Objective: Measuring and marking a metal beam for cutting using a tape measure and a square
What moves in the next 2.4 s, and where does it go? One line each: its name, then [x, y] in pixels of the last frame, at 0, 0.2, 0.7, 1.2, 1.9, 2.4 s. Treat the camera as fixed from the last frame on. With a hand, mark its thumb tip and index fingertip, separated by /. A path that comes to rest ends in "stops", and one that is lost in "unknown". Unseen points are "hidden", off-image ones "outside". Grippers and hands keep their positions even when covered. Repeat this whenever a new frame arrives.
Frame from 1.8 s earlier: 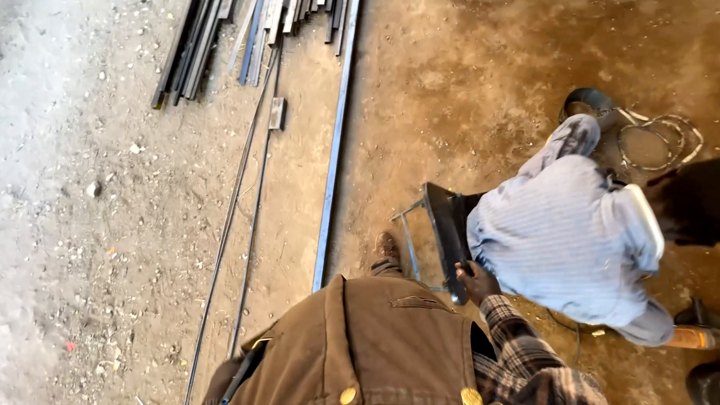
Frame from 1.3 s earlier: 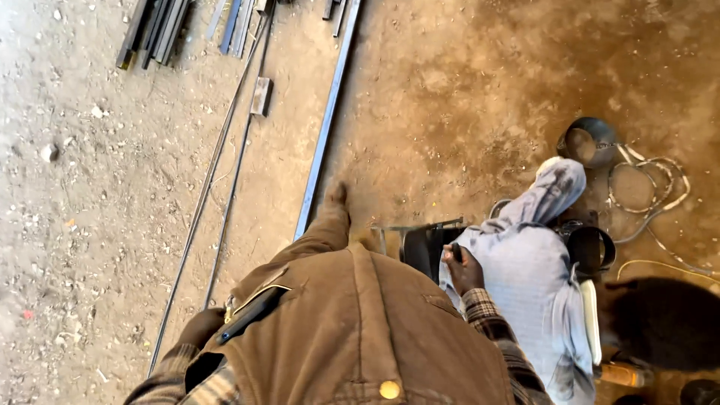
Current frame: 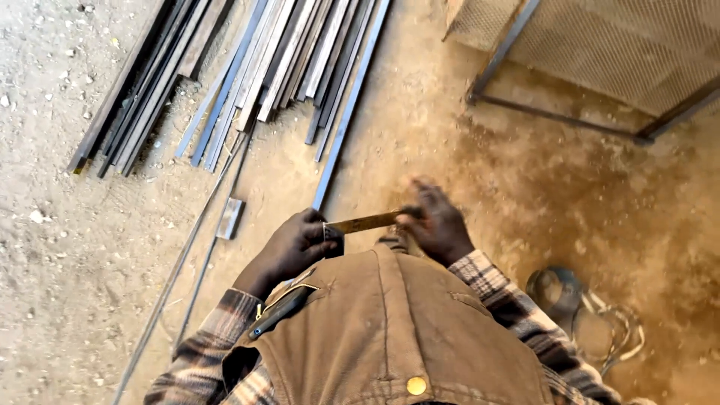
teal tape measure: [331, 239] [379, 211] [366, 170] [319, 207] [357, 145] [376, 102]
yellow and black try square: [369, 222] [407, 190] [417, 128] [367, 127] [343, 103] outside
black and white marker pen: hidden hidden [439, 165] [386, 163] [423, 49] [438, 3]
left hand: [341, 246]/[336, 235] [387, 221]/[381, 210] [368, 156]/[346, 151] [307, 204]/[305, 196] [370, 162]/[344, 134] [310, 246]/[305, 231]
right hand: [398, 217]/[405, 184] [429, 188]/[419, 163] [417, 148]/[411, 135] [364, 157]/[353, 147] [359, 120]/[356, 111] outside

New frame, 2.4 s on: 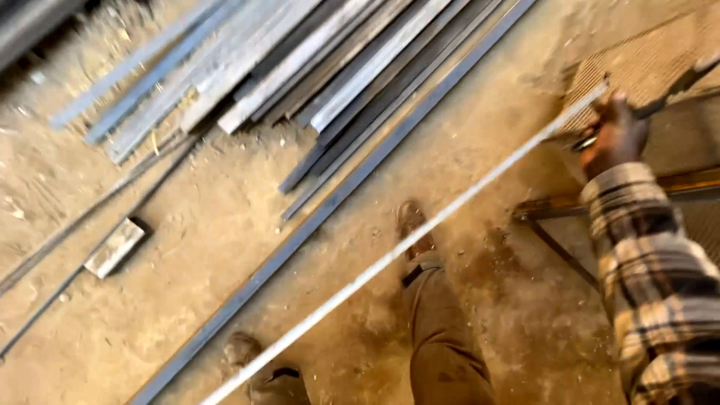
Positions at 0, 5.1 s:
yellow and black try square: [669, 92] [412, 288]
right hand: [609, 97]/[612, 107] [421, 295]/[426, 291]

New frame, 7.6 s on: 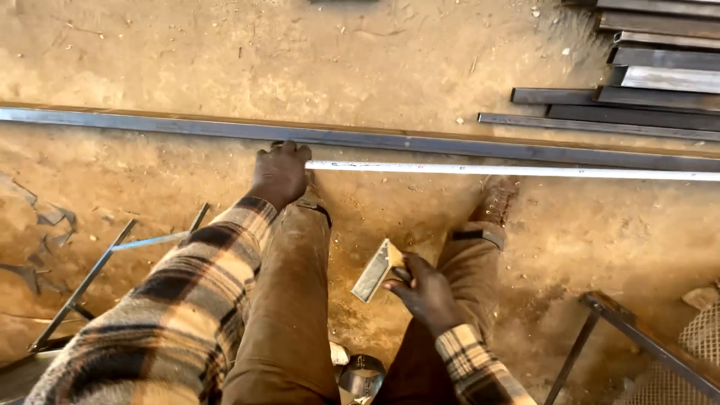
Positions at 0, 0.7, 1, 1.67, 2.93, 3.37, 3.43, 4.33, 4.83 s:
teal tape measure: [307, 165] [321, 146] [328, 134] [312, 120] [343, 133] [419, 140] [436, 142] [356, 134] [341, 132]
yellow and black try square: [385, 261] [399, 208] [374, 187] stops
black and white marker pen: hidden hidden hidden hidden hidden [341, 164] [344, 165] [377, 174] [394, 180]
left hand: [303, 171]/[309, 159] [317, 152]/[331, 137] [320, 141]/[328, 131] [306, 121]/[310, 117] [342, 140]/[341, 126] [387, 125]/[393, 116] [381, 120]/[387, 111] [352, 132]/[341, 129] [338, 131]/[332, 127]
right hand: [385, 285]/[399, 255] [406, 203]/[409, 193] [378, 172]/[374, 160] [340, 146]/[334, 129] [455, 190]/[461, 181] [349, 167]/[348, 156] [354, 153]/[353, 140] [367, 145]/[365, 137] [395, 190]/[396, 182]

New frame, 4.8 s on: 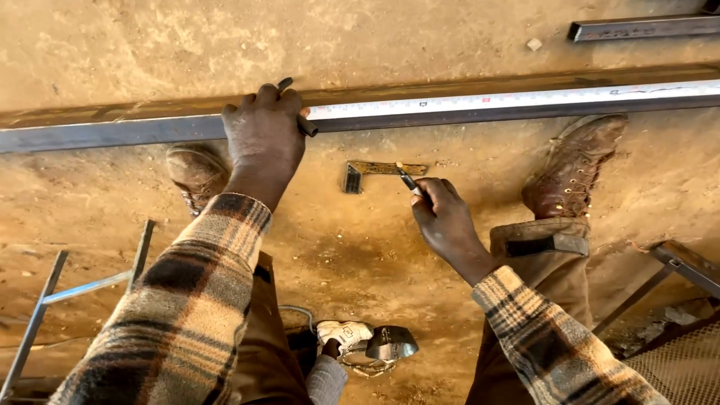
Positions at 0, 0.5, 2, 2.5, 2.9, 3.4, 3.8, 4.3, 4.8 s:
teal tape measure: [308, 113] [223, 119] [353, 106] [342, 106] stops
black and white marker pen: [411, 183] [392, 176] [479, 95] [483, 137] [466, 142] [460, 134] [459, 134] [455, 131] [455, 140]
black marker cap: [307, 127] [221, 133] [356, 124] [340, 125] stops
left hand: [302, 112]/[289, 104] [220, 117]/[210, 117] [347, 104]/[338, 95] [339, 108]/[325, 102] stops
right hand: [416, 202]/[414, 187] [397, 189]/[390, 176] [473, 125]/[490, 77] [485, 150]/[486, 129] [465, 152]/[469, 135] [460, 145]/[460, 123] [460, 142]/[460, 122] [457, 145]/[459, 124] [457, 152]/[458, 131]

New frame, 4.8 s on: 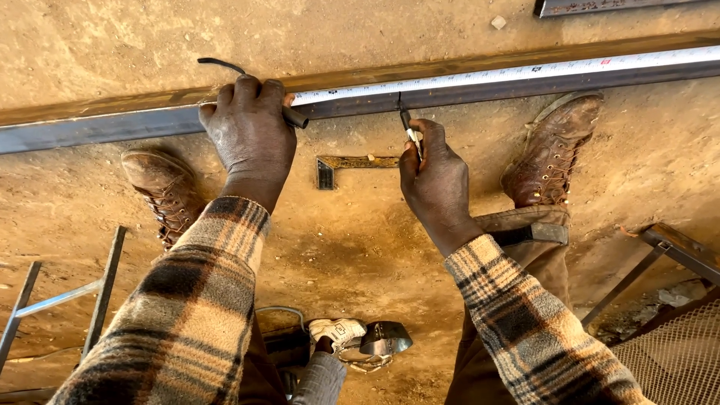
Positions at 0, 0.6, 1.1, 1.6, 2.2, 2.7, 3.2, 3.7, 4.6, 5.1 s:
teal tape measure: [292, 99] [285, 101] [286, 104] [286, 102] [287, 102] [289, 69] [279, 84] [252, 83] [152, 64] [152, 64]
black and white marker pen: [411, 133] [537, 268] [526, 245] [526, 246] [525, 245] [525, 250] [525, 244] [527, 245] [521, 242] [403, 161]
black marker cap: [296, 118] [290, 119] [283, 116] [284, 113] [286, 114] [280, 81] [274, 86] [248, 84] [224, 90] [346, 189]
left hand: [290, 98]/[275, 94] [280, 101]/[270, 96] [278, 109]/[270, 96] [283, 102]/[271, 96] [275, 108]/[271, 94] [280, 68]/[272, 61] [265, 92]/[262, 80] [238, 87]/[237, 73] [219, 80]/[224, 68] [357, 190]/[349, 204]
right hand: [413, 146]/[414, 123] [525, 274]/[530, 259] [524, 252]/[531, 238] [522, 251]/[531, 239] [522, 251]/[532, 236] [521, 253]/[530, 244] [522, 251]/[532, 239] [522, 249]/[529, 240] [516, 247]/[526, 238] [403, 164]/[395, 151]

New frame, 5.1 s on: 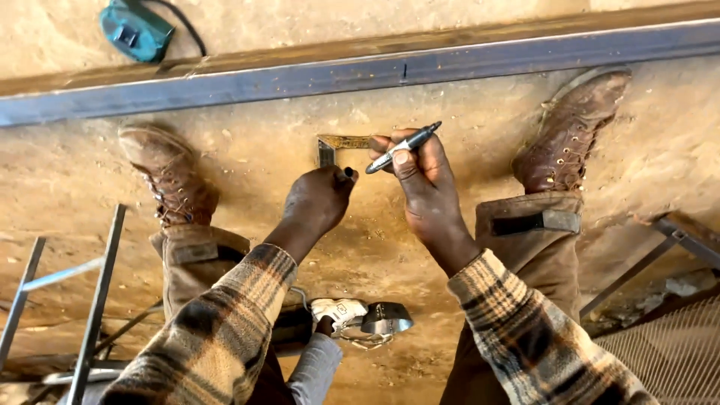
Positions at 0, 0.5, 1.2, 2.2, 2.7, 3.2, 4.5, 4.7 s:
yellow and black try square: [347, 143] [347, 143] [347, 143] [367, 194] [363, 71] [377, 80] stops
black and white marker pen: [403, 147] [402, 168] [458, 159] [526, 228] [523, 227] [524, 224] [527, 220] [527, 218]
black marker cap: [344, 174] [366, 186] [431, 192] hidden hidden hidden hidden hidden
left hand: [356, 176]/[348, 189] [369, 198]/[356, 206] [324, 177]/[317, 175] [329, 190]/[344, 173] [333, 73]/[335, 19] [363, 67]/[356, 34] [356, 68]/[354, 37] [358, 63]/[354, 35]
right hand: [403, 151]/[395, 136] [391, 168]/[396, 163] [453, 160]/[454, 159] [524, 237]/[532, 228] [520, 236]/[526, 223] [520, 233]/[527, 218] [528, 236]/[535, 212] [529, 237]/[534, 207]

